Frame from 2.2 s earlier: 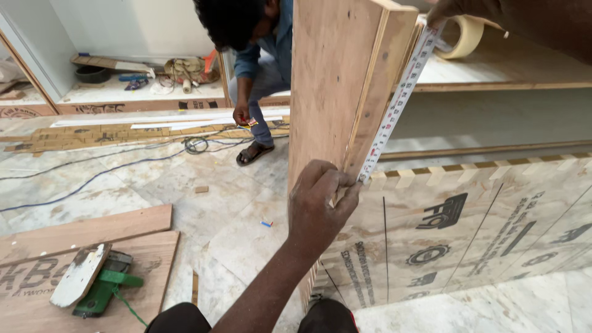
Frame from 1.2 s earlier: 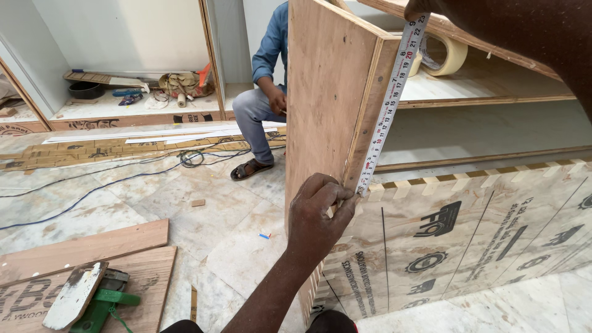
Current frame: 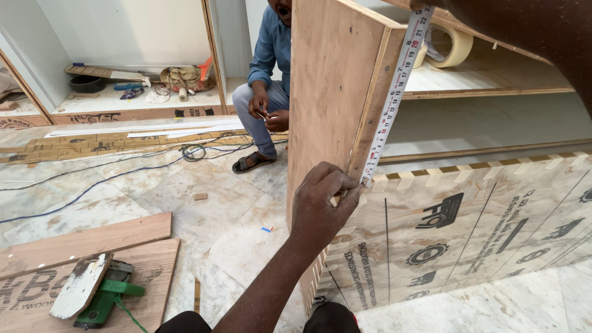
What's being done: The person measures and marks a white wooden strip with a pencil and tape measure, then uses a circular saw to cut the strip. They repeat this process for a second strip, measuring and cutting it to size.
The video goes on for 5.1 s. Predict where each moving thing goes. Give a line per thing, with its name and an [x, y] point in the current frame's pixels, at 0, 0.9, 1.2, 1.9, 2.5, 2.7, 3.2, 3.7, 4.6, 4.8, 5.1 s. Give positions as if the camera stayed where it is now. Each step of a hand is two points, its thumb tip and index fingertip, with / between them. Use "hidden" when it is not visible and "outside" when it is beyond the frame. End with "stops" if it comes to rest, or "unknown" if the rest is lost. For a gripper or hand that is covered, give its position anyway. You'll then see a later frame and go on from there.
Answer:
tape measure: [395, 94] [419, 98] [421, 106] [374, 237] outside outside outside outside outside outside outside
left hand: [357, 190]/[350, 190] [379, 195]/[370, 194] [379, 201]/[369, 198] [218, 289]/[201, 294] outside outside outside outside outside outside outside

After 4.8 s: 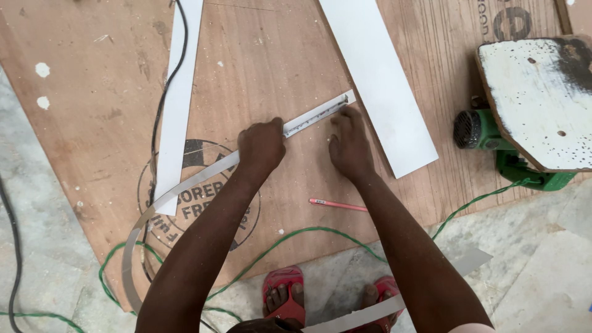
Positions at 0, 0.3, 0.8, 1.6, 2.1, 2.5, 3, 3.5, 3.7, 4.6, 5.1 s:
tape measure: [301, 127] [304, 123] [306, 122] [277, 133] [278, 134] [280, 134] [278, 135] [274, 135] [274, 137] [271, 136] [268, 138]
thin flexible edge banding strip: [185, 184] [191, 180] [187, 180] [136, 206] [133, 210] [138, 208] [126, 216] [116, 217] [113, 218] stops
pink pencil: [339, 204] [339, 204] [339, 204] [339, 204] [339, 204] [339, 204] [339, 204] [339, 204] [310, 212] [283, 152] [273, 145]
left hand: [279, 138]/[277, 136] [283, 131]/[282, 129] [282, 131]/[280, 127] [236, 156]/[229, 155] [237, 155]/[232, 154] [236, 156]/[232, 155] stops
right hand: [336, 138]/[336, 118] [338, 137]/[337, 109] [337, 139]/[337, 104] [338, 139]/[332, 106] [336, 140]/[329, 108] [337, 140]/[329, 112] [333, 138]/[328, 117] [323, 172]/[329, 163] [329, 209]/[339, 198] [291, 147]/[287, 145] [272, 145]/[277, 144]

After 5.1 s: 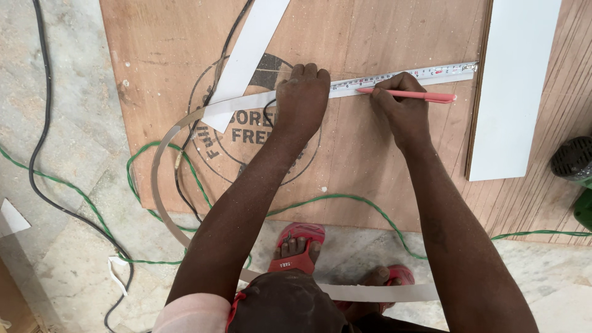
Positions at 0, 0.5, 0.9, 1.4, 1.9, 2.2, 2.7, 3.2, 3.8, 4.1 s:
pink pencil: [406, 94] [406, 96] [405, 96] [404, 95] [405, 96] [405, 96] [404, 95] [415, 116] [403, 105] [401, 104]
right hand: [376, 91]/[381, 92] [376, 91]/[381, 92] [374, 91]/[380, 92] [375, 92]/[380, 93] [376, 92]/[381, 93] [376, 92]/[380, 93] [376, 92]/[381, 93] [394, 106]/[387, 102] [376, 98]/[376, 97] [374, 97]/[372, 94]

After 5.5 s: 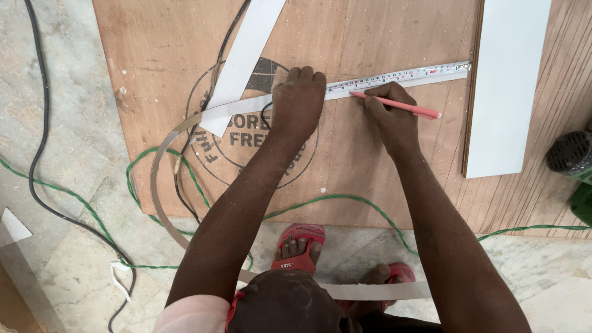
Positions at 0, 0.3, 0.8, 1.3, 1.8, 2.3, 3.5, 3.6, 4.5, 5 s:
pink pencil: [396, 104] [396, 105] [396, 104] [400, 104] [395, 104] [394, 104] [383, 106] stops
right hand: [369, 100]/[367, 99] [369, 100]/[367, 100] [369, 100]/[368, 98] [373, 98]/[371, 96] [369, 98]/[367, 97] [368, 99]/[367, 96] [351, 100]/[354, 101] stops

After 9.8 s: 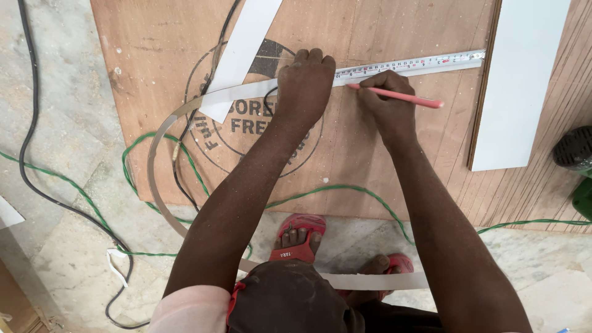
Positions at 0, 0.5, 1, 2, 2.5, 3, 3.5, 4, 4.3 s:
tape measure: [383, 67] [393, 66] [396, 65] [395, 66] [395, 64] [395, 66] [384, 65] [293, 52] [273, 66]
thin flexible edge banding strip: [199, 102] [198, 101] [198, 101] [198, 101] [197, 100] [197, 102] [197, 99] [190, 116] [190, 116]
pink pencil: [395, 95] [389, 92] [389, 91] [389, 92] [389, 91] [389, 91] [433, 116] [505, 120] [517, 121]
left hand: [323, 76]/[322, 70] [322, 76]/[321, 68] [322, 77]/[321, 70] [323, 77]/[322, 70] [323, 77]/[322, 71] [323, 78]/[322, 71] [320, 76]/[322, 70] [290, 67]/[285, 66] [274, 77]/[265, 75]
right hand: [362, 90]/[365, 91] [358, 85]/[359, 86] [356, 85]/[359, 86] [357, 85]/[359, 86] [357, 85]/[358, 86] [357, 84]/[360, 87] [429, 82]/[436, 67] [463, 122]/[540, 97] [471, 121]/[545, 101]

